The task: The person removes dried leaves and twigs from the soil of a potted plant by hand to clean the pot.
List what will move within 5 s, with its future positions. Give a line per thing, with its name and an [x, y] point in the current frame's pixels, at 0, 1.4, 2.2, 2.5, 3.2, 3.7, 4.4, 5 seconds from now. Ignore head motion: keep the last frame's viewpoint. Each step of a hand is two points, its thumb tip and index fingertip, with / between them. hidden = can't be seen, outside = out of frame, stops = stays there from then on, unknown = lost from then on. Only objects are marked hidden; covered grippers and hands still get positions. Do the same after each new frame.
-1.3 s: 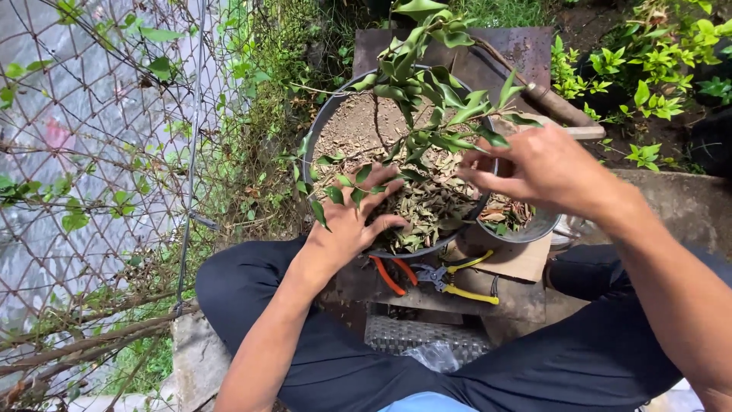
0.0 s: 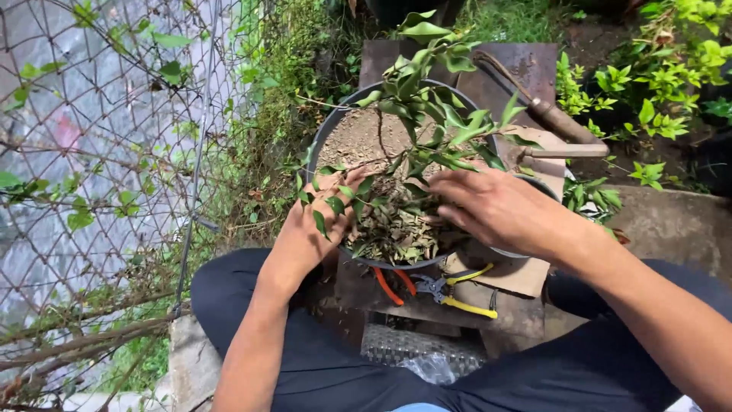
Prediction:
left hand: [346, 213]/[357, 182] [358, 201]/[380, 185] [354, 209]/[376, 186] [390, 211]/[391, 184] [385, 204]/[384, 194] [382, 188]/[379, 179] [372, 191]/[368, 175] [350, 207]/[347, 209]
right hand: [442, 215]/[436, 192] [436, 205]/[426, 177] [429, 203]/[426, 184] [432, 199]/[426, 181] [438, 194]/[429, 181] [411, 200]/[433, 196] [434, 178]/[440, 185] [469, 210]/[470, 197]

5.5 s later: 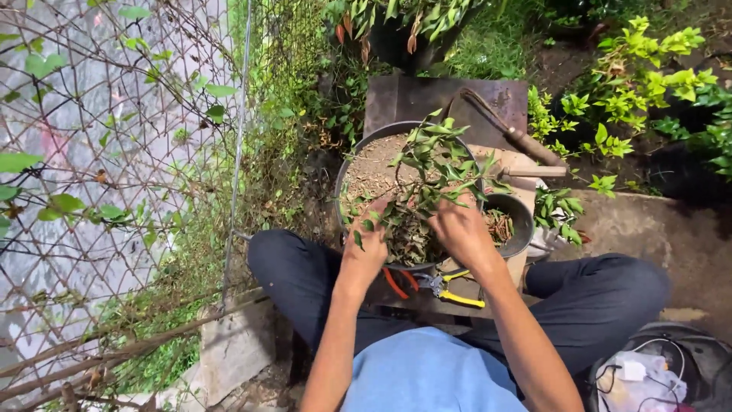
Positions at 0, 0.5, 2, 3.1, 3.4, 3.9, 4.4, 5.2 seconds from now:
left hand: [396, 224]/[382, 213] [395, 250]/[378, 218] [401, 260]/[379, 232] [417, 248]/[385, 223] [388, 234]/[377, 208] [371, 231]/[361, 215] [402, 220]/[391, 197] [410, 244]/[393, 213]
right hand: [427, 213]/[432, 212] [415, 252]/[410, 208] [423, 248]/[431, 217] [423, 235]/[423, 221] [422, 231]/[430, 217] [429, 221]/[432, 215] [412, 224]/[423, 219] [428, 229]/[430, 211]

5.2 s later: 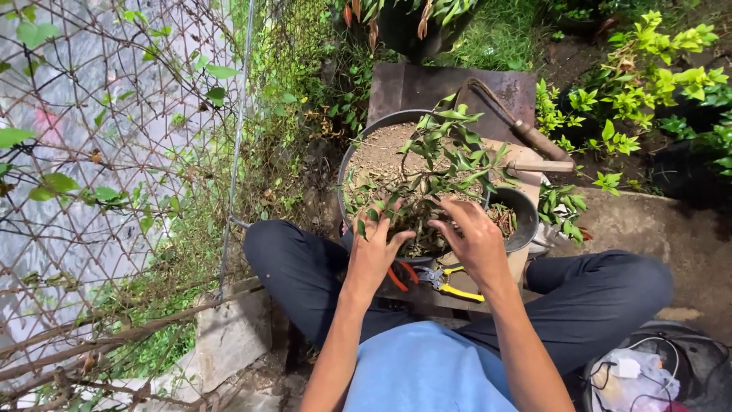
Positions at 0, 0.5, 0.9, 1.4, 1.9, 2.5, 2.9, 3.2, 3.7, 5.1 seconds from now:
pile of dried leaves and twigs: [419, 231] [422, 227] [422, 230] [413, 228] [412, 228] [413, 229] [402, 234] [410, 230] [404, 234] [411, 229]
left hand: [416, 236]/[400, 204] [411, 244]/[404, 215] [419, 237]/[422, 222] [400, 242]/[384, 216] [395, 229]/[390, 219] [382, 227]/[376, 215] [378, 222]/[389, 190] [383, 214]/[373, 194] [383, 218]/[395, 193] [391, 226]/[381, 206]
right hand: [435, 221]/[438, 203] [501, 214]/[499, 201] [443, 230]/[448, 209] [430, 224]/[443, 206] [431, 213]/[438, 211] [434, 215]/[439, 210] [409, 216]/[412, 208] [432, 208]/[435, 206] [411, 217]/[424, 216] [430, 208]/[438, 202]

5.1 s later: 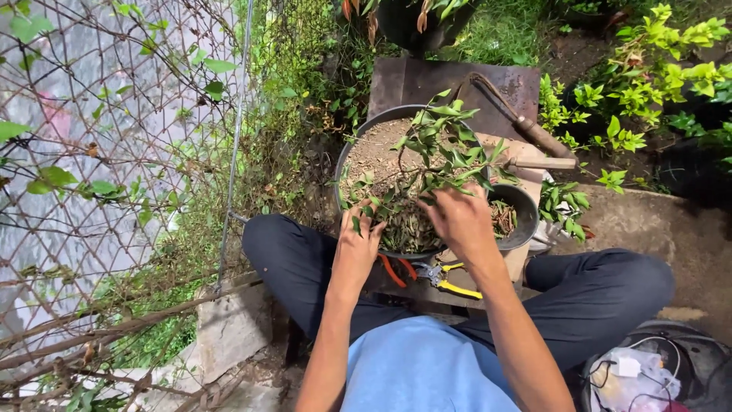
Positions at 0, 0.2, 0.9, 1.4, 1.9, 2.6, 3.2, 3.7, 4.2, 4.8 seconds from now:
pile of dried leaves and twigs: [407, 227] [410, 225] [425, 226] [415, 223] [410, 227] [405, 226] [408, 224] [411, 223] [417, 225] [411, 226]
left hand: [387, 224]/[377, 204] [390, 221]/[384, 205] [411, 217]/[412, 195] [376, 204]/[383, 173] [387, 233]/[387, 214] [382, 213]/[378, 196] [360, 213]/[363, 199] [408, 249]/[382, 207] [389, 202]/[377, 182] [386, 223]/[379, 208]
right hand: [427, 206]/[435, 200] [433, 206]/[435, 196] [469, 209]/[468, 202] [472, 189]/[474, 176] [427, 214]/[440, 203] [427, 214]/[432, 194] [440, 197]/[446, 192] [441, 241]/[445, 200] [448, 190]/[447, 184] [453, 197]/[450, 198]

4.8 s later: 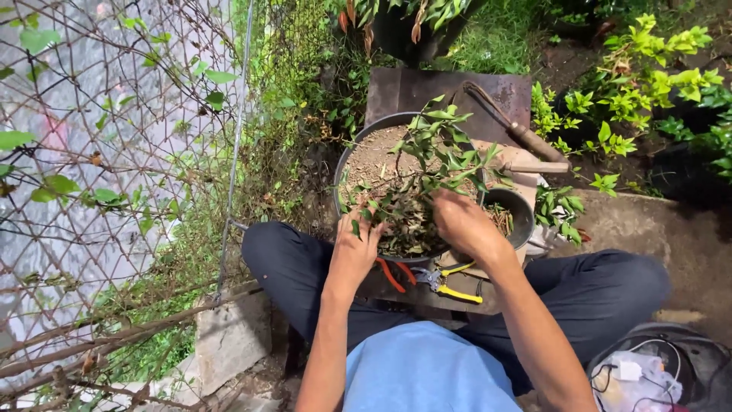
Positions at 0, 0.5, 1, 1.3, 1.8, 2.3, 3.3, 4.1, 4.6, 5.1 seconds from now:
left hand: [384, 226]/[377, 211] [379, 196]/[389, 180] [392, 231]/[389, 221] [400, 244]/[380, 211] [392, 229]/[381, 198] [417, 251]/[388, 199] [413, 233]/[402, 203] [406, 216]/[390, 182] [406, 244]/[382, 213] [407, 224]/[390, 208]
right hand: [449, 199]/[446, 201] [445, 201]/[432, 185] [446, 197]/[441, 192] [423, 217]/[438, 220] [422, 231]/[423, 211] [431, 242]/[433, 201] [425, 227]/[433, 218] [431, 209]/[433, 202] stops

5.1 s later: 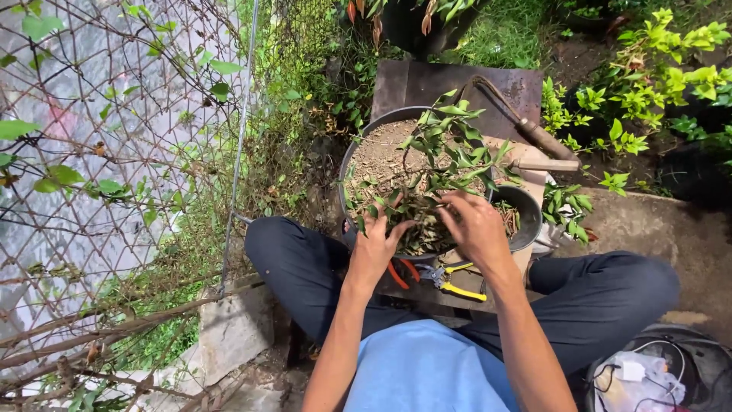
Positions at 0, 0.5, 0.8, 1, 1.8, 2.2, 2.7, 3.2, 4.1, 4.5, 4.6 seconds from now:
pile of dried leaves and twigs: [421, 230] [432, 221] [426, 216] [425, 218] [408, 220] [419, 216] [418, 227] [413, 223] [419, 233] stops
left hand: [412, 224]/[395, 207] [402, 198]/[403, 180] [392, 194]/[386, 185] [389, 196]/[382, 186] [410, 220]/[401, 182] [402, 224]/[395, 193] [399, 212]/[393, 182] [411, 248]/[388, 197] [415, 222]/[396, 188] [397, 216]/[389, 211] [393, 218]/[384, 213]
right hand: [440, 212]/[442, 202] [480, 206]/[476, 198] [517, 207]/[517, 186] [484, 190]/[485, 176] [421, 225]/[428, 206] [436, 232]/[449, 198] [439, 207]/[448, 196] [435, 241]/[447, 208] [428, 223]/[434, 205] [445, 210]/[455, 203] [446, 203]/[456, 197]

